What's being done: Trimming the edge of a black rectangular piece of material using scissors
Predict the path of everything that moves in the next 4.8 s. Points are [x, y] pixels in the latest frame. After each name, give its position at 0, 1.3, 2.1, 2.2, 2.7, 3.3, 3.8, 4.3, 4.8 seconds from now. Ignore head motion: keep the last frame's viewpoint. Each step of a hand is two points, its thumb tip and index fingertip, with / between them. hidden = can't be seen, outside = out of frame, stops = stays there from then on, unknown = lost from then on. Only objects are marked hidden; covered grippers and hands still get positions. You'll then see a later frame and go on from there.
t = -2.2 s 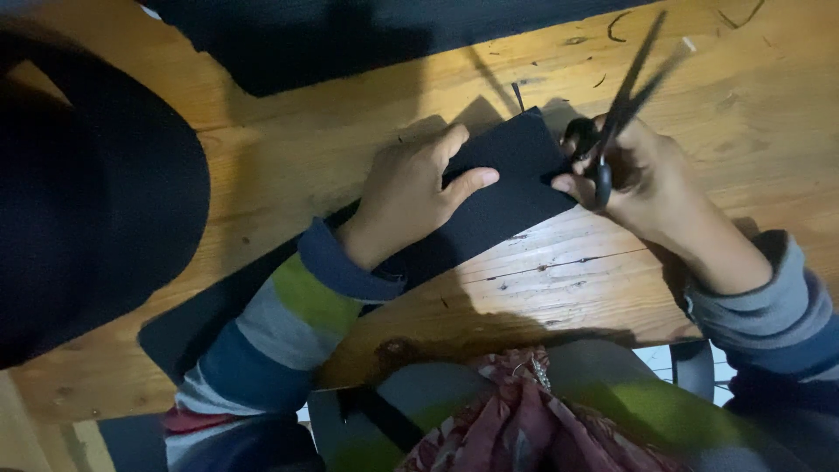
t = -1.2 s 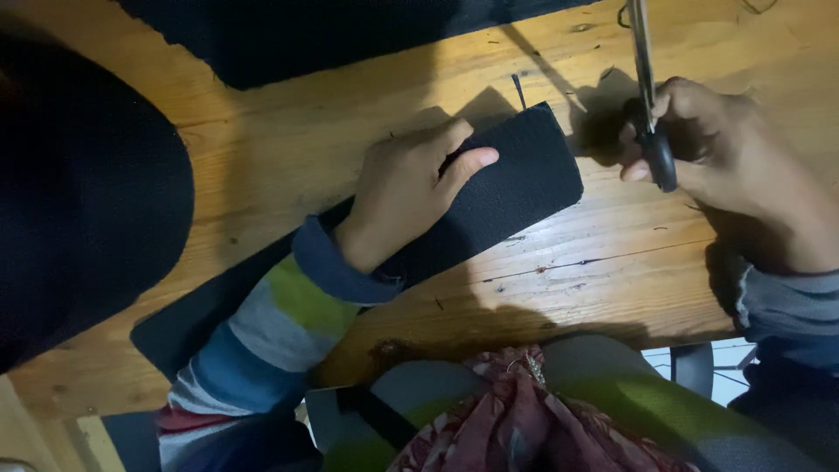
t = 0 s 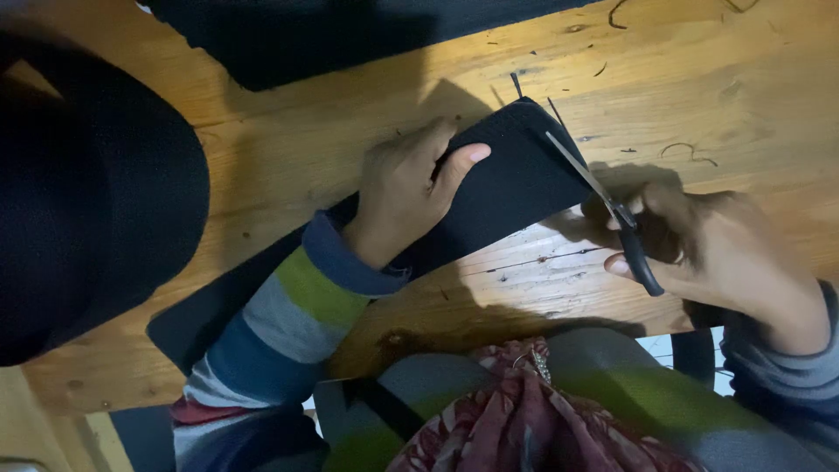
left hand: [482, 152]/[450, 157] [483, 155]/[443, 165] [481, 154]/[448, 163] [483, 153]/[439, 171] [482, 155]/[444, 166] [481, 155]/[439, 171] [486, 157]/[448, 170] stops
right hand: [619, 268]/[638, 223] [626, 258]/[640, 229] [609, 253]/[622, 219] [607, 258]/[625, 222] [605, 257]/[620, 226] [608, 257]/[634, 229] [609, 257]/[631, 228] [605, 254]/[630, 230] [597, 257]/[627, 228]

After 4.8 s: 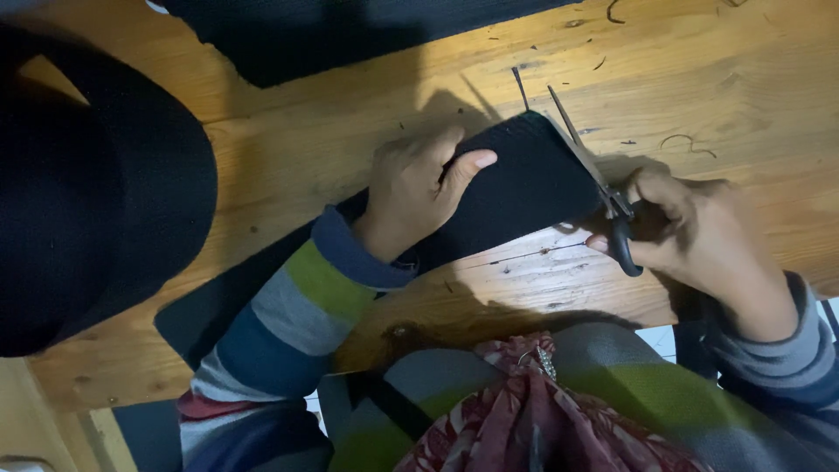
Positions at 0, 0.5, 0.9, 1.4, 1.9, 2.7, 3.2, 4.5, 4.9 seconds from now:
black rectangular strip of material: [459, 236] [459, 236] [459, 239] [461, 240] [461, 236] [462, 238] [461, 234] [459, 227] [435, 198]
black-handled scissors: [606, 193] [608, 193] [607, 191] [606, 191] [607, 185] [602, 185] [671, 57] [635, 115] [609, 135]
left hand: [491, 156]/[453, 167] [492, 160]/[449, 171] [497, 165]/[447, 175] [500, 165]/[454, 175] [499, 163]/[452, 171] [503, 165]/[457, 174] [506, 158]/[472, 158] [496, 150]/[469, 144] [452, 113]/[430, 124]
right hand: [598, 249]/[627, 220] [604, 245]/[637, 216] [602, 250]/[624, 222] [602, 245]/[625, 219] [602, 241]/[628, 217] [595, 236]/[625, 215] [647, 130]/[656, 91] [650, 185]/[646, 133] [621, 197]/[630, 152]

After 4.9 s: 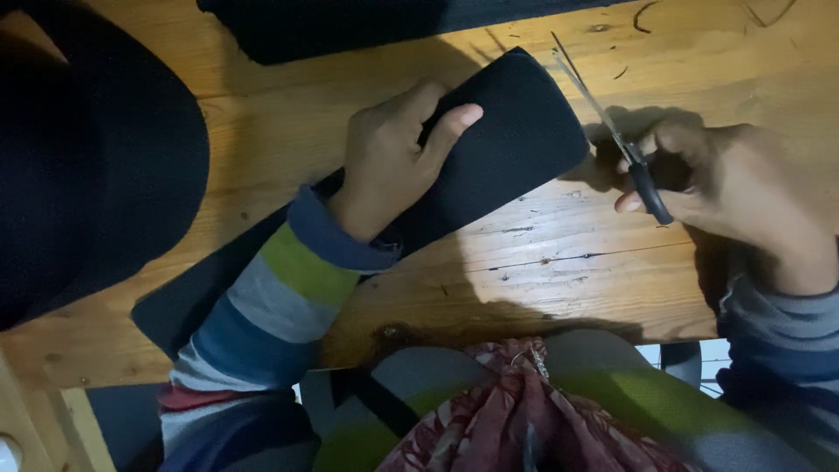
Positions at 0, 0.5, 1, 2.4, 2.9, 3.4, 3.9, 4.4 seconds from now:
black rectangular strip of material: [443, 201] [437, 192] [420, 180] stops
black-handled scissors: [623, 147] [603, 143] [572, 152] [566, 137] stops
left hand: [470, 113]/[444, 121] [455, 97]/[429, 108] [421, 75]/[407, 74] [421, 76]/[409, 70] [423, 75]/[410, 77] [424, 75]/[410, 83] [425, 77]/[411, 79] [425, 76]/[407, 88]
right hand: [628, 212]/[642, 166] [592, 205]/[599, 179] [545, 218]/[572, 192] [531, 208]/[564, 180] [532, 208]/[561, 178] [533, 207]/[564, 176] stops

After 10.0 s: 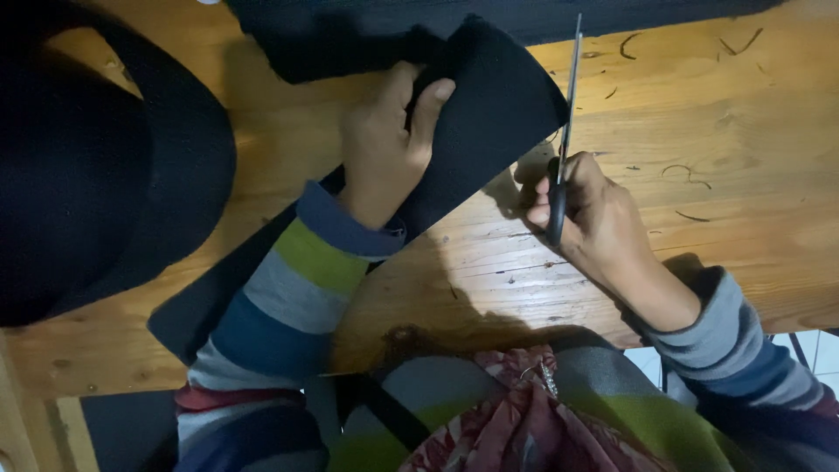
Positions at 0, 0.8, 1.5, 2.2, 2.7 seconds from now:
black-handled scissors: [564, 152] [563, 153] [563, 152] [567, 151] [625, 117]
right hand: [532, 207]/[558, 186] [530, 208]/[559, 186] [536, 209]/[555, 188] [539, 208]/[559, 182] [599, 168]/[607, 152]

